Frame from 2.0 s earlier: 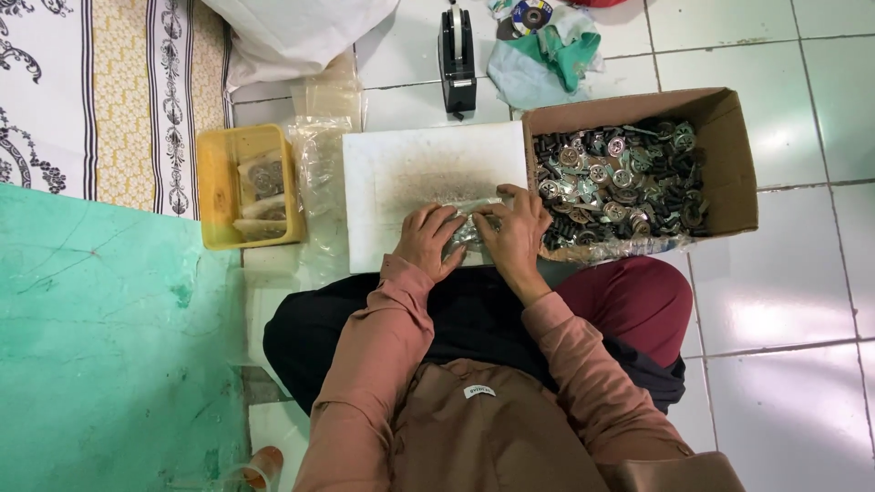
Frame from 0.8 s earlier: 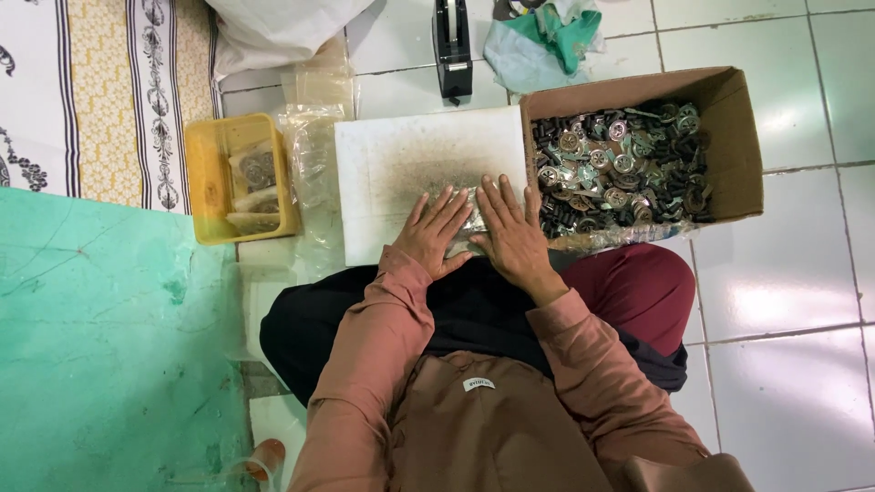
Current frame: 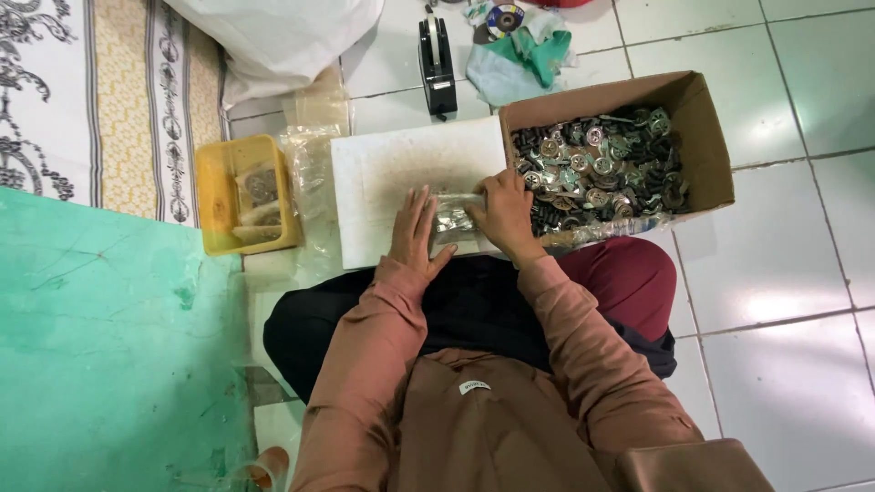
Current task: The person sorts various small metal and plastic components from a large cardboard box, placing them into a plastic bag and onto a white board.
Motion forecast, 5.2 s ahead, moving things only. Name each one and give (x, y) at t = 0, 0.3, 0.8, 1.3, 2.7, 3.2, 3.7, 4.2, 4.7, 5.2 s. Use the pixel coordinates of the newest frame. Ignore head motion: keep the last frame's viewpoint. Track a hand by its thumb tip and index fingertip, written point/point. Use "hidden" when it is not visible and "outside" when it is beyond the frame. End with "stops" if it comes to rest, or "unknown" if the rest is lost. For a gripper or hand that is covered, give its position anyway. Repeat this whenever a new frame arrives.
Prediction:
small clear plastic bag of parts: (455, 220) (458, 211) (451, 211) (452, 190) (462, 205) stops
green and pale blue cloth rag: (536, 51) (536, 51) (536, 51) (536, 51) (536, 51) (518, 50) (527, 3) (497, 277) (480, 335) (460, 324)
left hand: (460, 245)/(437, 196) (489, 250)/(447, 203) (454, 212)/(430, 207) (453, 238)/(449, 211) (482, 145)/(471, 114) (490, 131)/(470, 101) (483, 153)/(461, 112) (470, 276)/(466, 240) (455, 329)/(457, 283) (435, 319)/(426, 290)
right hand: (467, 211)/(479, 193) (469, 211)/(477, 196) (474, 206)/(484, 181) (468, 227)/(467, 207) (507, 95)/(504, 76) (511, 63)/(543, 5) (563, 30)/(560, 11) (467, 344)/(447, 289) (473, 390)/(454, 344) (441, 363)/(428, 326)

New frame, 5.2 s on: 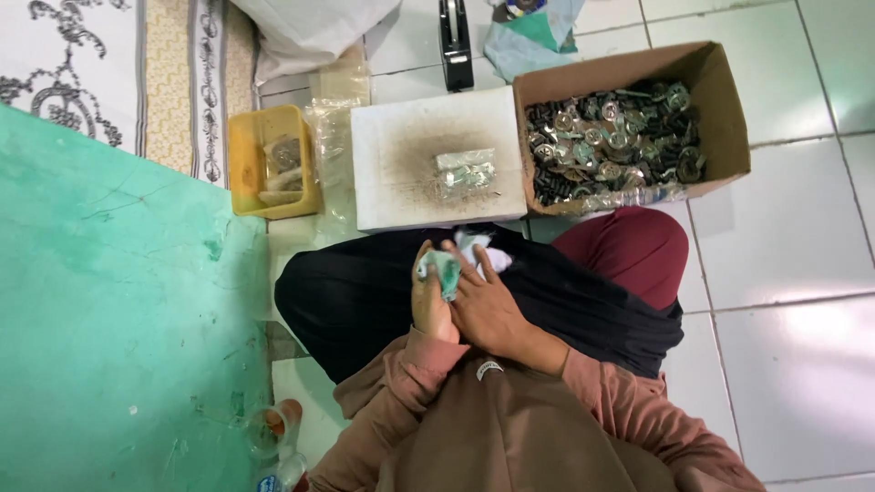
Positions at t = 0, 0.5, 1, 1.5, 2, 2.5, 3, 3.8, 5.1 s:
green and pale blue cloth rag: (457, 265) (420, 259) (485, 221) (430, 258) (443, 252) (451, 258) (425, 238) (470, 244) (491, 207)
left hand: (436, 264)/(430, 241) (390, 246)/(406, 256) (481, 256)/(477, 224) (380, 221)/(394, 209) (409, 216)/(424, 205) (437, 226)/(440, 209) (419, 230)/(418, 202) (440, 221)/(449, 198) (489, 221)/(492, 196)
right hand: (438, 299)/(427, 263) (433, 315)/(426, 297) (490, 223)/(485, 163) (479, 277)/(483, 272) (672, 238)/(673, 231) (489, 221)/(499, 189) (442, 253)/(431, 208) (481, 226)/(468, 208) (504, 175)/(491, 142)

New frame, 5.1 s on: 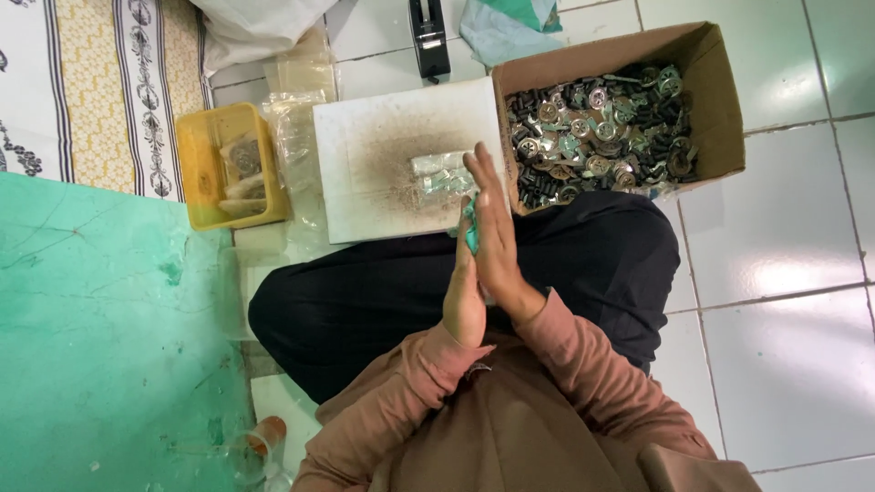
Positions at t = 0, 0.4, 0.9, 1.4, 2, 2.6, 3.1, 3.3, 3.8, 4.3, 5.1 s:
small clear plastic bag of parts: (442, 176) (442, 176) (442, 176) (442, 176) (442, 176) (442, 176) (442, 176) (442, 176) (429, 183) (442, 220) (425, 285)
green and pale blue cloth rag: (470, 227) (422, 185) (510, 214) (553, 242) (477, 254) (424, 212) (458, 86) (461, 39) (483, 43) stops
left hand: (469, 241)/(472, 206) (436, 231)/(428, 195) (532, 288)/(521, 224) (602, 287)/(595, 229) (517, 211)/(554, 227) (476, 178)/(475, 166) (479, 24)/(460, 12) (477, 14)/outside (408, 186)/(399, 158) (449, 234)/(440, 219) (436, 298)/(430, 280)
right hand: (483, 195)/(467, 151) (438, 257)/(427, 203) (553, 194)/(528, 184) (638, 202)/(629, 142) (512, 254)/(523, 246) (490, 192)/(483, 180) (519, 67)/(530, 35) (548, 65)/(554, 41) (434, 190)/(438, 159) (474, 201)/(483, 190) (450, 285)/(455, 257)

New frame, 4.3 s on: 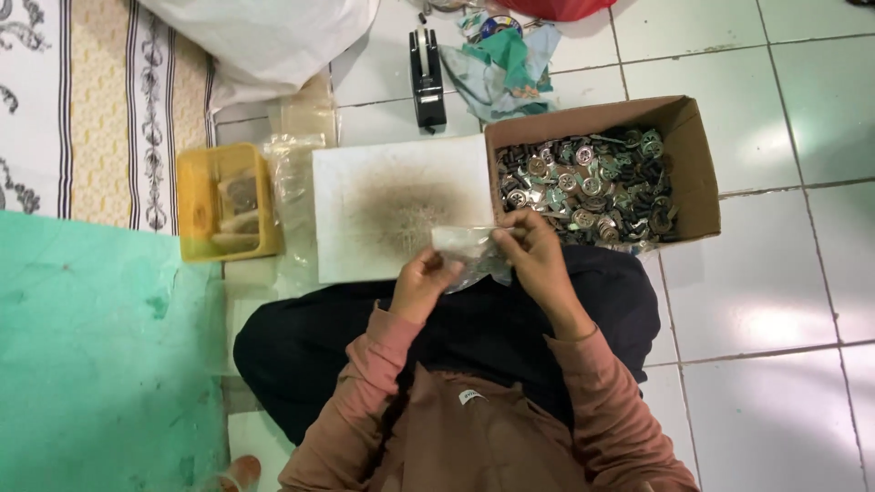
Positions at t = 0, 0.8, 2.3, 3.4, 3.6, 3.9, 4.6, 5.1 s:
small clear plastic bag of parts: (469, 254) (443, 315) (437, 303) (187, 175) (192, 182) (200, 175) (227, 196) (227, 196)
left hand: (467, 264)/(457, 249) (449, 325)/(442, 307) (435, 303)/(434, 294) (237, 187)/(198, 173) (229, 185)/(217, 170) (233, 184)/(222, 167) (275, 175)/(248, 151) (501, 220)/(513, 195)
right hand: (494, 234)/(503, 224) (465, 314)/(470, 285) (456, 312)/(466, 287) (218, 188)/(201, 167) (210, 187)/(213, 175) (231, 207)/(216, 179) (466, 230)/(460, 223) (503, 271)/(500, 230)

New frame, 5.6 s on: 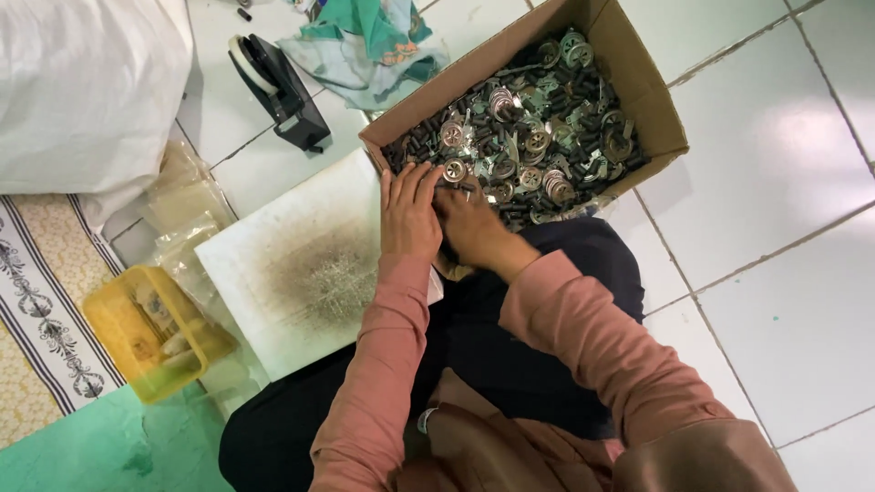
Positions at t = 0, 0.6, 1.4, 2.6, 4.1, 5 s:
handful of small black cylindrical pieces: hidden hidden (447, 179) (454, 178) (394, 209) (411, 204)
left hand: (428, 196)/(441, 164) (431, 194)/(439, 170) (454, 182)/(456, 165) (421, 174)/(448, 161) (380, 200)/(388, 173) (394, 196)/(400, 167)
right hand: (456, 232)/(448, 221) (509, 156)/(494, 151) (496, 172)/(490, 151) (469, 157)/(445, 156) (489, 187)/(481, 178) (513, 130)/(487, 132)

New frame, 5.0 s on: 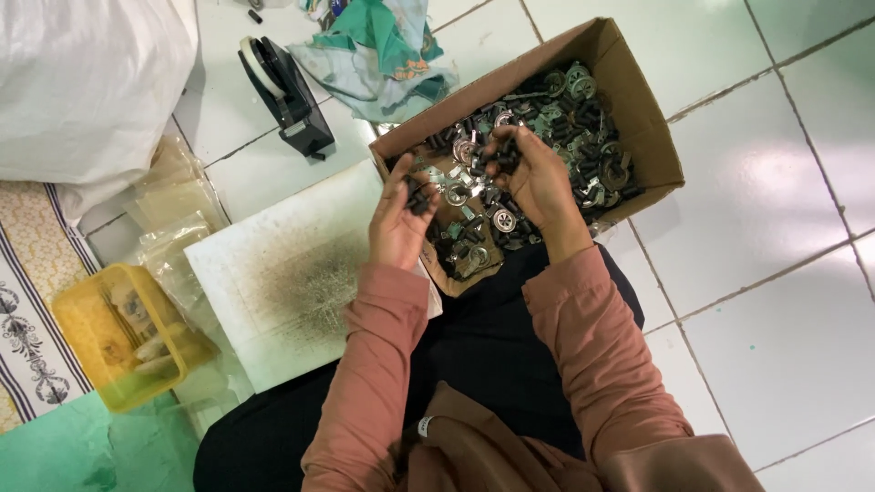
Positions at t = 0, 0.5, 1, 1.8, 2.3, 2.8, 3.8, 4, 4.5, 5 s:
handful of small black cylindrical pieces: (417, 194) (439, 200) (431, 209) (426, 207) (427, 203) (385, 259) (311, 242) (317, 242) (336, 234) (325, 242)
left hand: (401, 185)/(409, 156) (422, 177)/(435, 163) (405, 185)/(432, 161) (399, 186)/(426, 159) (400, 183)/(420, 156) (375, 229)/(380, 214) (300, 248)/(282, 220) (291, 252)/(274, 224) (370, 240)/(315, 198) (317, 257)/(287, 227)
right hand: (524, 129)/(498, 129) (505, 166)/(496, 151) (504, 210)/(495, 183) (506, 144)/(493, 140) (524, 129)/(503, 129) (376, 267)/(345, 258) (337, 235)/(300, 212) (343, 228)/(308, 210) (340, 225)/(306, 215) (350, 219)/(318, 209)

